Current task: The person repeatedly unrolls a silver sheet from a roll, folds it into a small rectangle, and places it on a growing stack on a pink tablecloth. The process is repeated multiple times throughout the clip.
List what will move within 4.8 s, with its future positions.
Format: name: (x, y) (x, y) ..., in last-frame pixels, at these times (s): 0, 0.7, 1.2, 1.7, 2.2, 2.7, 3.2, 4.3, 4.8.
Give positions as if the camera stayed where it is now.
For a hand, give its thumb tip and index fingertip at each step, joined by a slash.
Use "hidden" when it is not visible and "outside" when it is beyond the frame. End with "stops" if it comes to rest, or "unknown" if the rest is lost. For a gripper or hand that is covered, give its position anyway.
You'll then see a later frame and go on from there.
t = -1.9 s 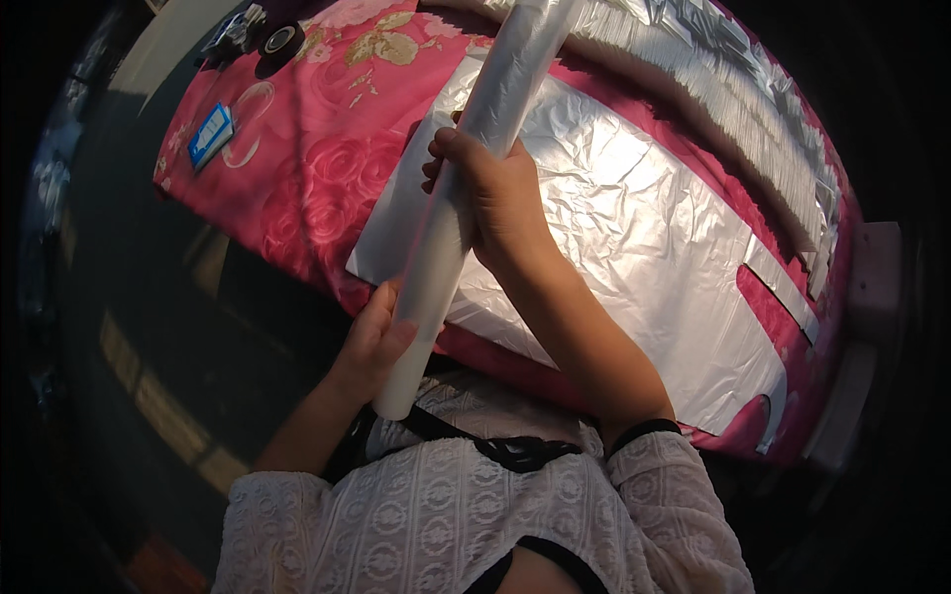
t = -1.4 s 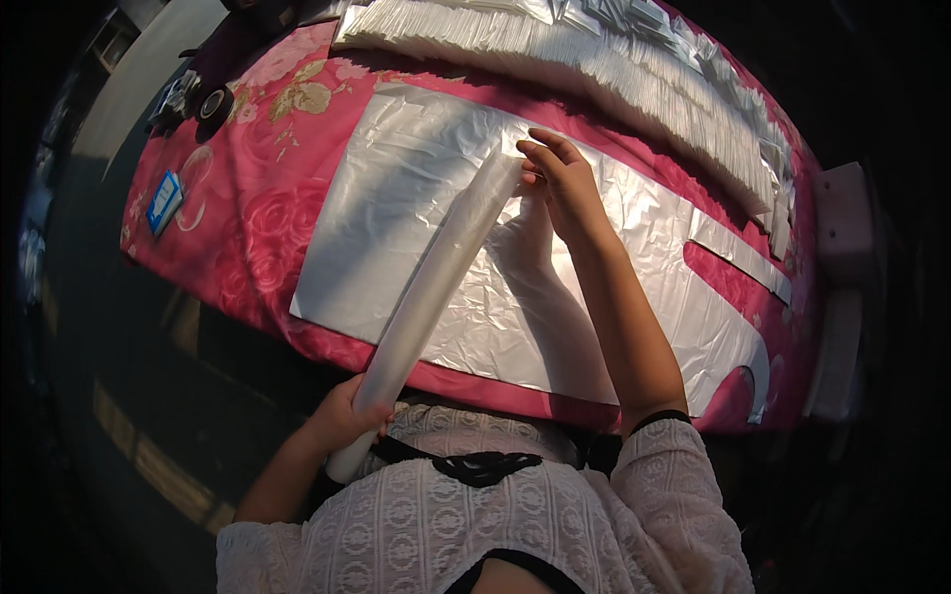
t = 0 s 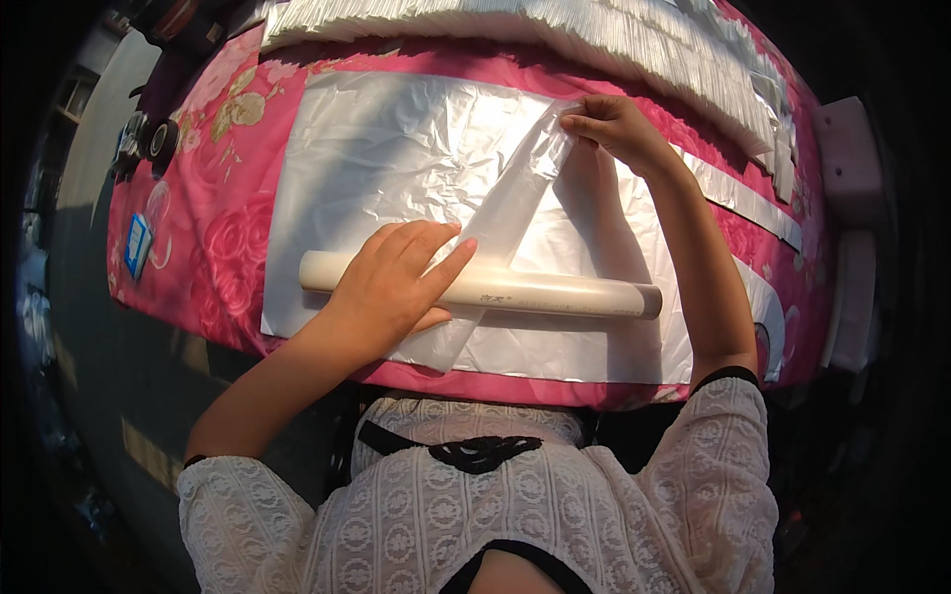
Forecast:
cream plastic tube: (483, 288) (490, 286) (589, 231) (508, 125) stops
thin silvery-white plastic bag: (502, 226) (487, 219) (475, 255) (485, 261) (489, 284) (492, 287) (498, 227) (493, 311) (486, 270)
left hand: (445, 318)/(463, 266) (476, 410)/(490, 342) (466, 394)/(487, 341) (479, 391)/(504, 366) (452, 410)/(471, 387) (467, 335)/(472, 272) (486, 313)/(489, 250) (464, 359)/(481, 328) (465, 296)/(436, 232)
right hand: (561, 120)/(562, 128) (526, 293)/(517, 232) (629, 273)/(631, 230) (539, 146)/(516, 105) (520, 338)/(482, 305) (522, 306)/(510, 285) (511, 261)/(523, 269) (528, 344)/(507, 327) (516, 280)/(525, 293)

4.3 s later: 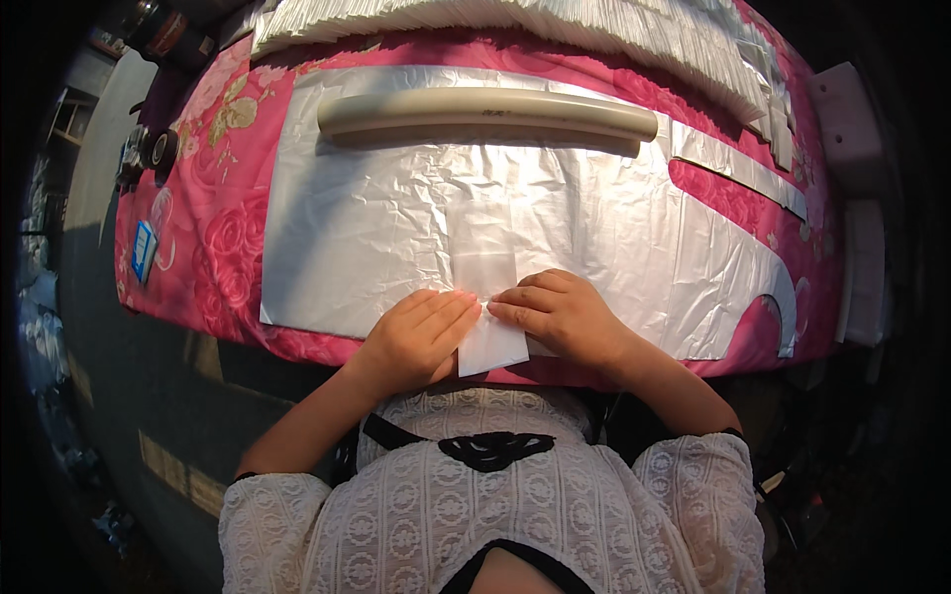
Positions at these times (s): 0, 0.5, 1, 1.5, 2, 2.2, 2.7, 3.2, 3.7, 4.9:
thin silvery-white plastic bag: (486, 290) (477, 252) (488, 250) (500, 246) hidden hidden hidden (671, 280) (789, 143) (819, 165)
left hand: (460, 341)/(473, 308) (457, 276)/(426, 216) (480, 282)/(468, 205) (507, 291)/(483, 200) (448, 312)/(431, 240) (395, 387)/(408, 371) (393, 367)/(397, 351) (423, 376)/(425, 345) (355, 443)/(357, 441) (390, 377)/(403, 365)
right hand: (524, 323)/(501, 305) (508, 258)/(519, 271) (506, 248)/(518, 264) (505, 261)/(523, 266) (482, 257)/(479, 219) (431, 246)/(438, 185) (367, 374)/(354, 335) (668, 275)/(671, 266) (778, 155)/(780, 149) (610, 407)/(602, 401)

